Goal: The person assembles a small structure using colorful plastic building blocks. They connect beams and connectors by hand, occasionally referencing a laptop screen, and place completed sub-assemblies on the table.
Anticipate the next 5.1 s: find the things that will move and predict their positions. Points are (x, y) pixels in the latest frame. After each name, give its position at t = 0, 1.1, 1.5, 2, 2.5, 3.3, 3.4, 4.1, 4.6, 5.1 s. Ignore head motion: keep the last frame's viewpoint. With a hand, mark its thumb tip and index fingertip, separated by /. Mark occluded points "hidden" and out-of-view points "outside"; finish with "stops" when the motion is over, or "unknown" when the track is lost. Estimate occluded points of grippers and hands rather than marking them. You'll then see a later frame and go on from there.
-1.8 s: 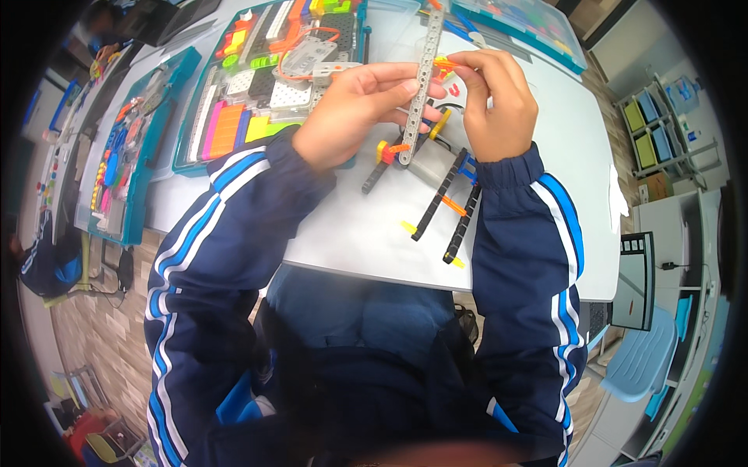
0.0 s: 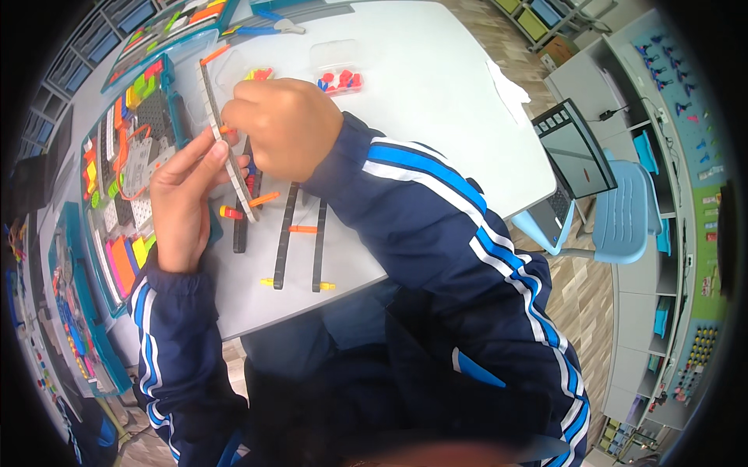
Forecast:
gray perforated beam with orange pins: (222, 140) (246, 117) (251, 117) (251, 115) (247, 118) (247, 122) (247, 120) (242, 112) (241, 111) (261, 84)
left hand: (217, 148)/(221, 127) (189, 225)/(182, 195) (335, 295)/(328, 290) (269, 246)/(260, 246) (268, 246)/(258, 245) (276, 244)/(266, 243) (278, 245)/(268, 244) (339, 273)/(328, 266) (363, 352)/(373, 334) (202, 98)/(194, 82)
right hand: (245, 141)/(236, 126) (256, 98)/(258, 104) (257, 97)/(256, 103) (257, 95)/(256, 102) (254, 100)/(255, 107) (254, 103)/(255, 108) (256, 102)/(256, 107) (254, 97)/(255, 100) (252, 95)/(254, 98) (273, 68)/(271, 76)

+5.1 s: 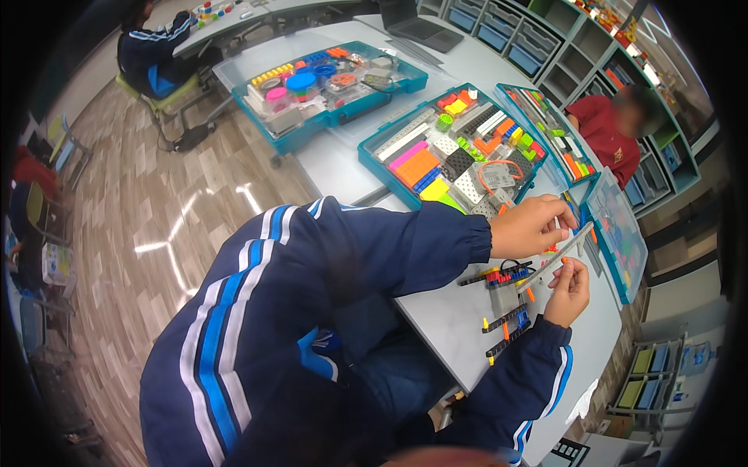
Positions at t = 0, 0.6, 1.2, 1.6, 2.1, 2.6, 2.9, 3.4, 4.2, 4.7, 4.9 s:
gray perforated beam with orange pins: (556, 256) (550, 254) (540, 257) (543, 256) (548, 252) (539, 257) (538, 250) (531, 230) (526, 225) stops
left hand: (564, 239)/(568, 226) (552, 263)/(556, 249) (545, 262)/(545, 260) (545, 262)/(543, 264) (546, 252)/(547, 249) (546, 253)/(545, 254) (542, 250)/(541, 247) (534, 226)/(534, 228) (531, 221)/(530, 220) (530, 221)/(529, 218) unknown
right hand: (569, 262)/(562, 260) (562, 261)/(556, 260) (558, 260)/(553, 258) (558, 261)/(553, 258) (564, 261)/(562, 255) (560, 261)/(560, 258) (603, 324)/(614, 317) (496, 465)/outside (480, 451)/(494, 458) stops

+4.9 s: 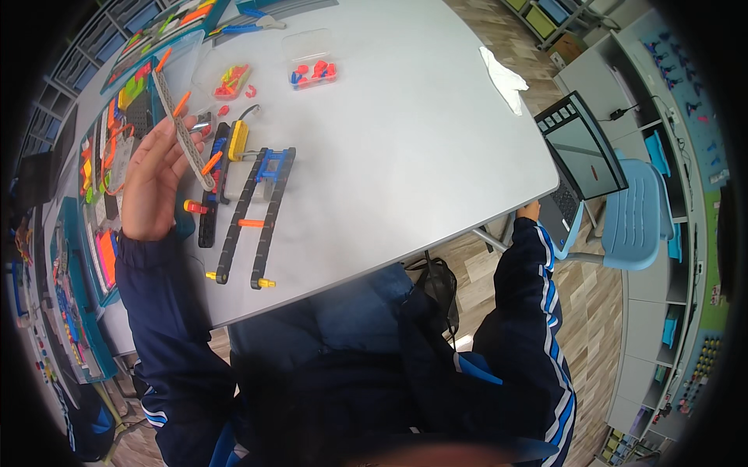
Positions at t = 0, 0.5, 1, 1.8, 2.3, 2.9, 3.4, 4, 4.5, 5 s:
gray perforated beam with orange pins: (178, 126) (178, 125) (180, 125) (178, 127) (179, 127) (177, 126) (177, 126) (177, 125) (187, 126) (203, 117)
right hand: (514, 199)/(530, 190) (511, 203)/(530, 192) (512, 201)/(530, 191) (513, 201)/(532, 192) (514, 201)/(533, 192) (519, 191)/(531, 183) (515, 198)/(531, 186) (518, 200)/(536, 191) (563, 187)/(570, 182) (354, 70)/(303, 55)

